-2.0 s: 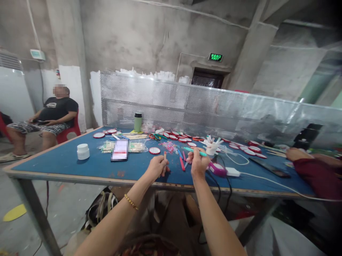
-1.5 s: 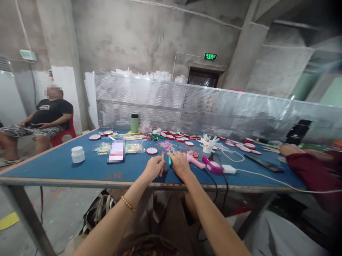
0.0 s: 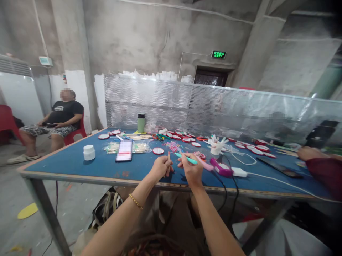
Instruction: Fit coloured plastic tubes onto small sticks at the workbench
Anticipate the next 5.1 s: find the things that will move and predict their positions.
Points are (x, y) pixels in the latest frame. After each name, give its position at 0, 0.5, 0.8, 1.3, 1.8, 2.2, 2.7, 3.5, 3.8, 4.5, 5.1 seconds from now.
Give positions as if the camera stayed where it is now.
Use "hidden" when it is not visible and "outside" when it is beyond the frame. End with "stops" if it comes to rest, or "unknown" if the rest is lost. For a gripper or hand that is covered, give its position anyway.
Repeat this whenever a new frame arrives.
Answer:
teal pen-shaped tool: (186, 159) (182, 160) stops

